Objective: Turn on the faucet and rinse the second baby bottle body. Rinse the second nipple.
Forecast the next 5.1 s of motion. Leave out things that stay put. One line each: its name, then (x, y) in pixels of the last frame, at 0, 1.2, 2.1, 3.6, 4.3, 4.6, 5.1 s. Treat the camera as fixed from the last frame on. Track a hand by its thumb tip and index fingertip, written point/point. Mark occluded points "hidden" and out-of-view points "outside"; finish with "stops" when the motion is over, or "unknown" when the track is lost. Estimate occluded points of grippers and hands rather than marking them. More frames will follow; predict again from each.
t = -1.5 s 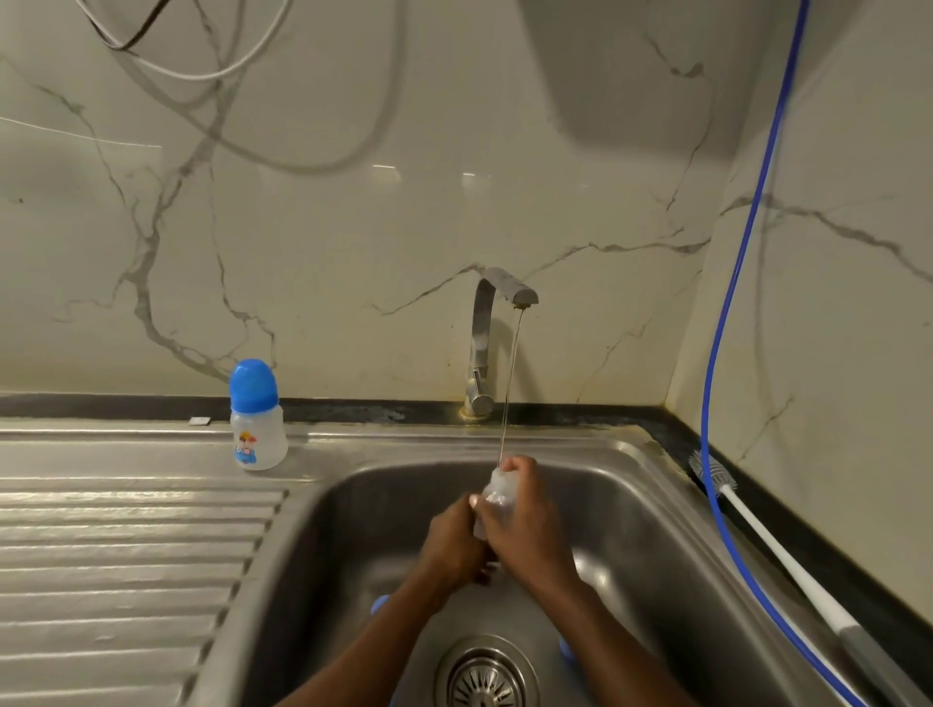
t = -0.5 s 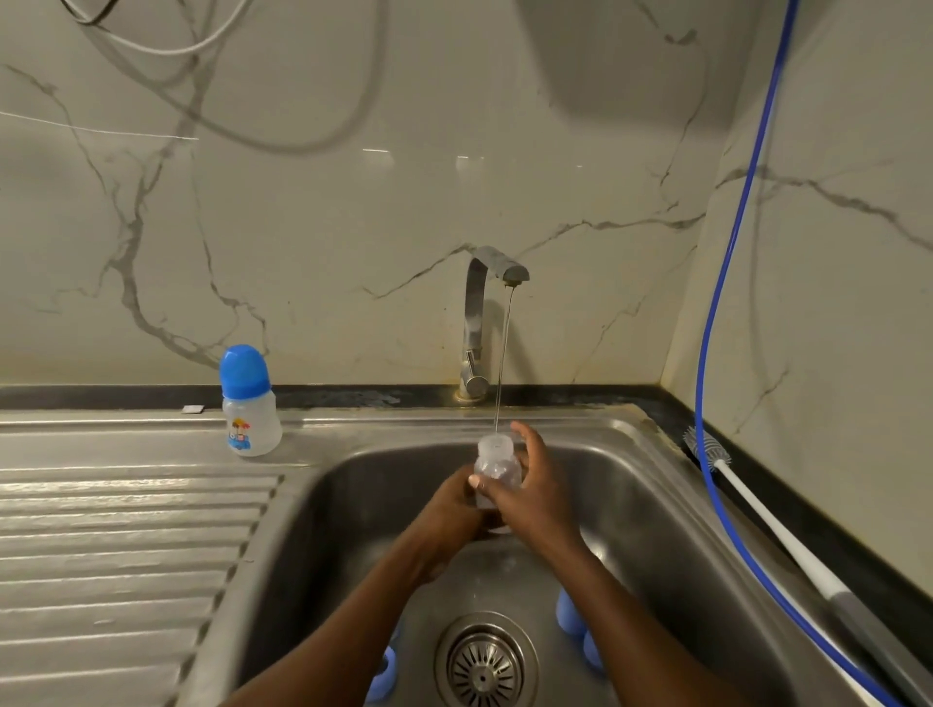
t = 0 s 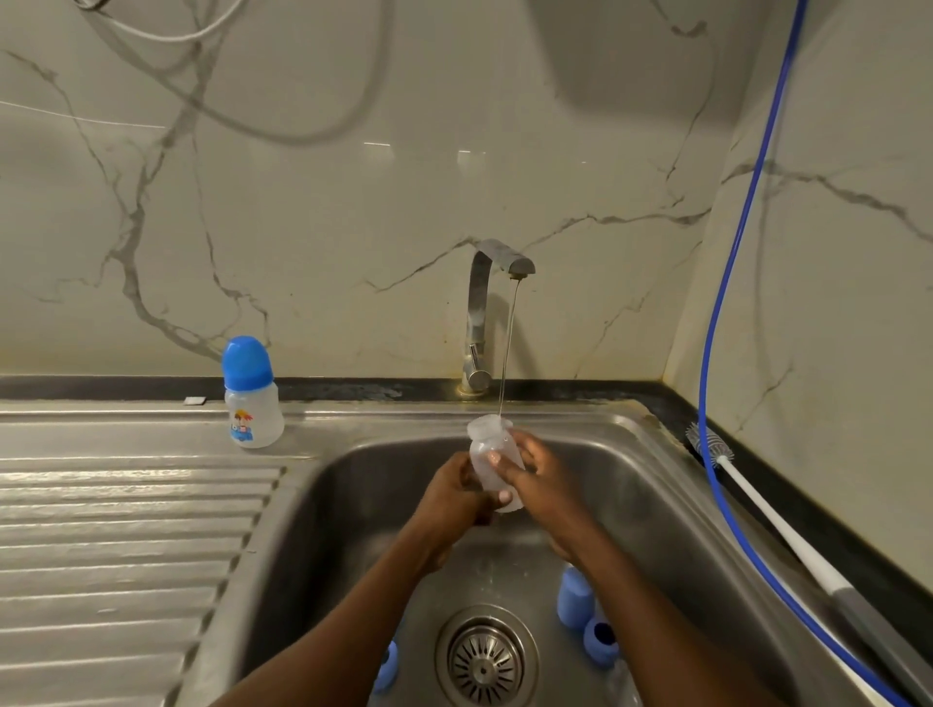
clear baby bottle body: (496, 461) (492, 465) (488, 527) outside outside stops
left hand: (509, 496)/(498, 458) (511, 519)/(491, 455) (476, 521)/(479, 477) (370, 605)/(395, 592) (398, 564)/(404, 543) (397, 526)/(405, 518) (400, 527)/(407, 519)
right hand: (489, 452)/(501, 424) (470, 476)/(488, 439) (466, 497)/(479, 457) outside/(395, 674) outside (402, 634)/(384, 639) (388, 692)/(367, 687)

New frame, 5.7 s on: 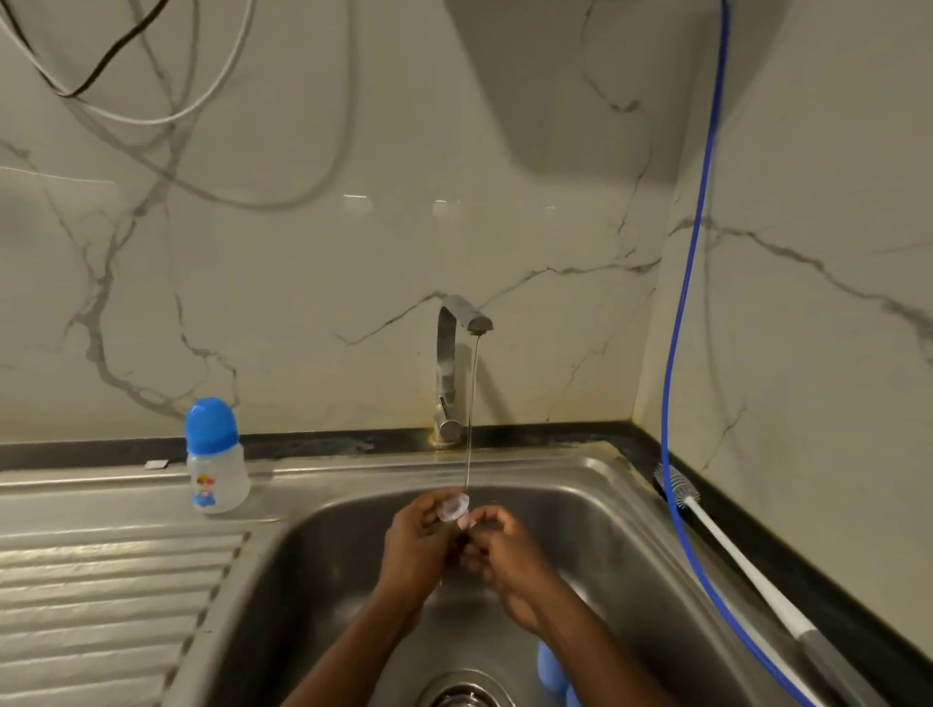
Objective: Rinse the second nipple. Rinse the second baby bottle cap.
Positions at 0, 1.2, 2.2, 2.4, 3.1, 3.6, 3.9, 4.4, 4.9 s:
clear bottle nipple: (453, 507) (476, 502) (478, 506) hidden hidden hidden hidden hidden hidden
blue screw ring cap: outside outside outside outside outside outside (440, 589) (458, 523) (471, 512)
left hand: (465, 517)/(469, 500) (464, 536)/(454, 491) (447, 527)/(453, 492) (397, 498)/(391, 461) (403, 506)/(404, 470) (402, 506)/(402, 470) (413, 518)/(417, 490) (466, 546)/(465, 505) (463, 526)/(473, 503)
right hand: (464, 530)/(458, 525) (468, 513)/(476, 493) (471, 511)/(476, 520) (460, 622)/(480, 596) outside outside (439, 602)/(453, 607) (465, 548)/(449, 506) (469, 514)/(467, 491)

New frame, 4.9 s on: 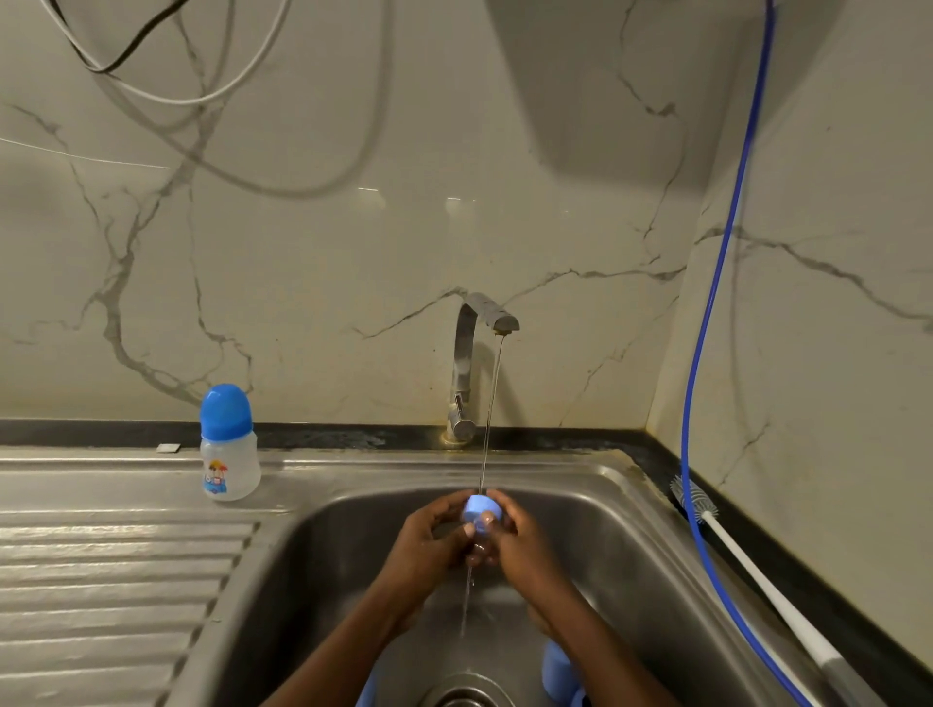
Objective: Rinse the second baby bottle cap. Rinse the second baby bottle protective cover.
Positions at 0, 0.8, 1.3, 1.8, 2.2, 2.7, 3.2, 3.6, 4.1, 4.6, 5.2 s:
blue screw ring cap: (481, 513) (475, 508) (474, 518) (470, 509) (470, 506) (494, 482) outside outside outside outside outside
blue protective bottle cover: (367, 690) (367, 690) (367, 690) (367, 690) (367, 690) (367, 690) (367, 690) (367, 690) (367, 690) (336, 690) (464, 515)
left hand: (475, 528)/(486, 504) (468, 524)/(465, 492) (475, 530)/(475, 512) (469, 526)/(483, 514) (465, 525)/(463, 490) (455, 526)/(463, 481) (370, 492)/(373, 447) (374, 494)/(376, 448) (383, 493)/(387, 449) (375, 491)/(375, 448) (435, 523)/(428, 481)
right hand: (480, 515)/(478, 492) (470, 512)/(478, 490) (495, 495)/(487, 492) (474, 491)/(479, 485) (476, 510)/(471, 489) (482, 504)/(498, 475) outside/(392, 701) outside/(364, 706) outside (365, 647)/(355, 612) (462, 522)/(478, 496)

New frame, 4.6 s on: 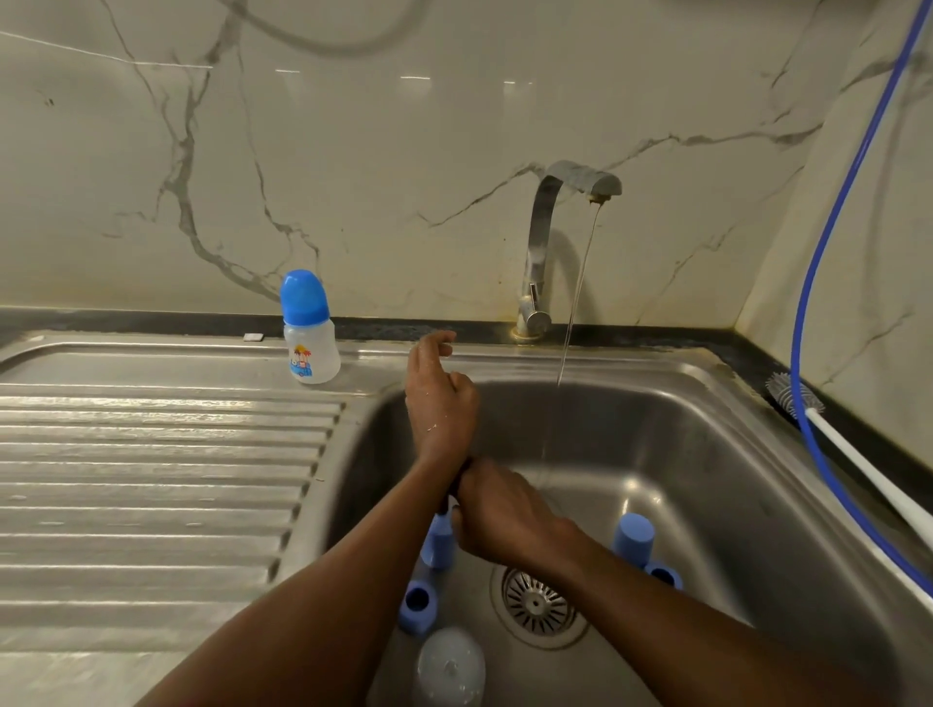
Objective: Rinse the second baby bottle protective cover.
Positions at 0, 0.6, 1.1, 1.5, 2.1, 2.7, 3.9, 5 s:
blue protective bottle cover: (439, 541) (551, 398) (540, 400) (555, 406) (561, 409) (563, 400) (542, 435) (433, 543)
left hand: (452, 379)/(451, 337) (511, 411)/(503, 372) (550, 414)/(537, 387) (558, 433)/(563, 395) (562, 437)/(544, 404) (553, 434)/(566, 420) (493, 418)/(488, 387) (467, 390)/(456, 360)
right hand: (450, 514)/(438, 486) (538, 411)/(554, 388) (546, 398)/(548, 389) (544, 404)/(548, 393) (536, 421)/(552, 382) (537, 409)/(553, 371) (521, 453)/(544, 423) (445, 544)/(428, 516)

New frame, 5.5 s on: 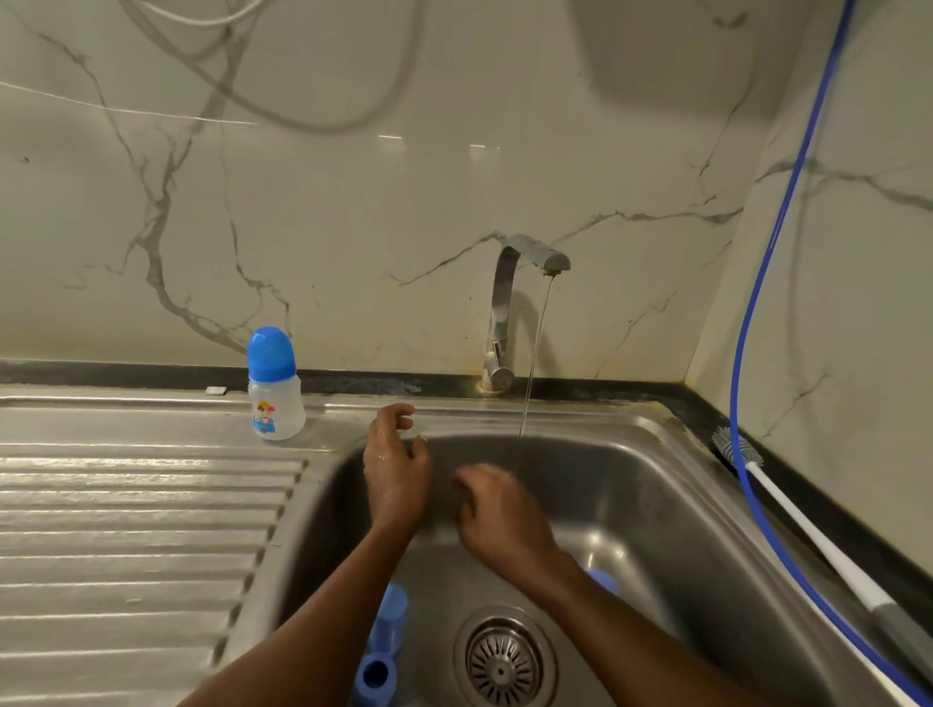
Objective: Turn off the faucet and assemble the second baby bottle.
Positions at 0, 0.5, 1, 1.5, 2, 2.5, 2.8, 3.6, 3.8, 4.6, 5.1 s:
clear bottle nipple: hidden hidden hidden hidden hidden hidden hidden hidden (520, 469) (528, 497) (522, 452)
blue screw ring cap: (375, 678) (375, 678) (375, 678) (375, 678) (375, 678) (375, 678) (379, 670) (396, 663) (431, 516) (484, 515) (472, 471)
left hand: (418, 441)/(409, 408) (427, 434)/(420, 408) (426, 429)/(423, 404) (431, 434)/(426, 404) (445, 568)/(464, 534) (370, 617)/(404, 608) (361, 696)/(409, 649) (393, 668)/(402, 624) (435, 537)/(445, 497) (491, 520)/(484, 475) (470, 485)/(472, 454)
right hand: (467, 492)/(451, 467) (512, 329)/(529, 293) (497, 359)/(492, 337) (496, 398)/(505, 373) (496, 574)/(469, 563) (449, 696)/(418, 669) outside/(402, 686) (505, 634)/(493, 621) (509, 476)/(507, 451) (522, 494)/(513, 492) (516, 455)/(517, 447)

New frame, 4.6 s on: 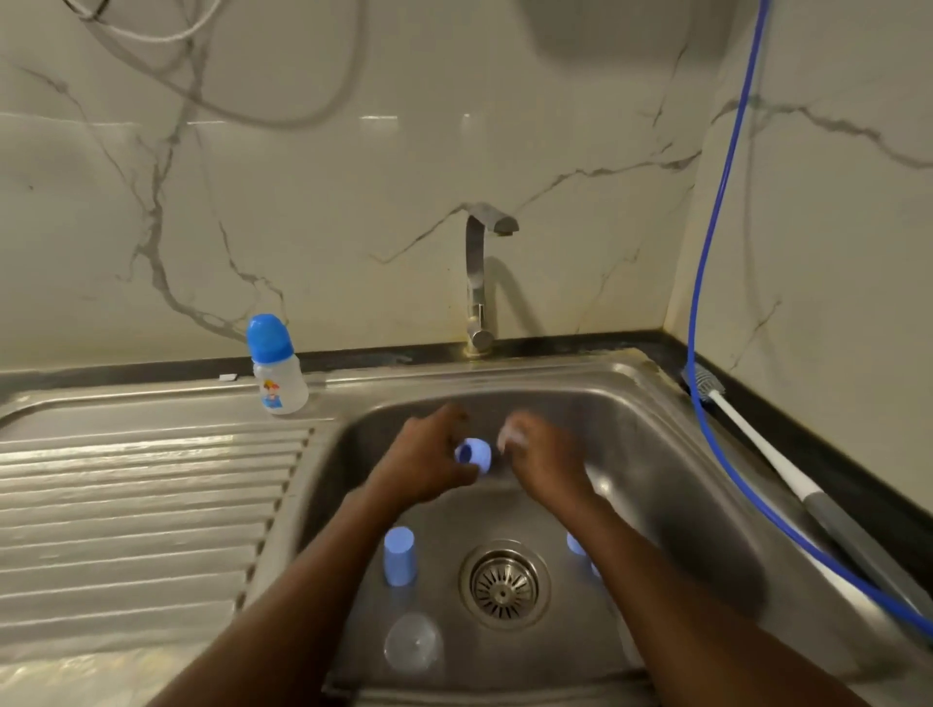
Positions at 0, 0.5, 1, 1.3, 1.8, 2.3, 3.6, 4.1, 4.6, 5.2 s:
clear baby bottle body: (414, 644) (414, 644) (414, 644) (414, 644) (414, 644) (414, 644) (414, 644) (414, 644) (402, 647) (486, 413)
clear bottle nipple: (510, 437) (500, 398) (481, 394) (479, 398) (476, 405) (472, 412) (458, 416) (515, 404) (502, 431) (584, 361)
blue screw ring cap: (472, 456) (460, 421) (475, 416) (460, 404) (472, 413) (491, 410) (476, 413) (531, 418) (515, 445) (584, 384)
left hand: (475, 458)/(467, 421) (455, 430)/(456, 404) (464, 424)/(469, 403) (450, 412)/(456, 397) (450, 420)/(460, 414) (456, 406)/(465, 413) (448, 419)/(456, 420) (458, 423)/(452, 410) (433, 674)/(437, 617) (501, 446)/(487, 383)
right hand: (504, 435)/(497, 435) (495, 401)/(495, 394) (482, 397)/(486, 395) (460, 403)/(457, 399) (449, 417)/(468, 375) (484, 413)/(473, 391) (468, 433)/(463, 398) (500, 425)/(525, 405) (479, 460)/(497, 448) (565, 379)/(581, 376)

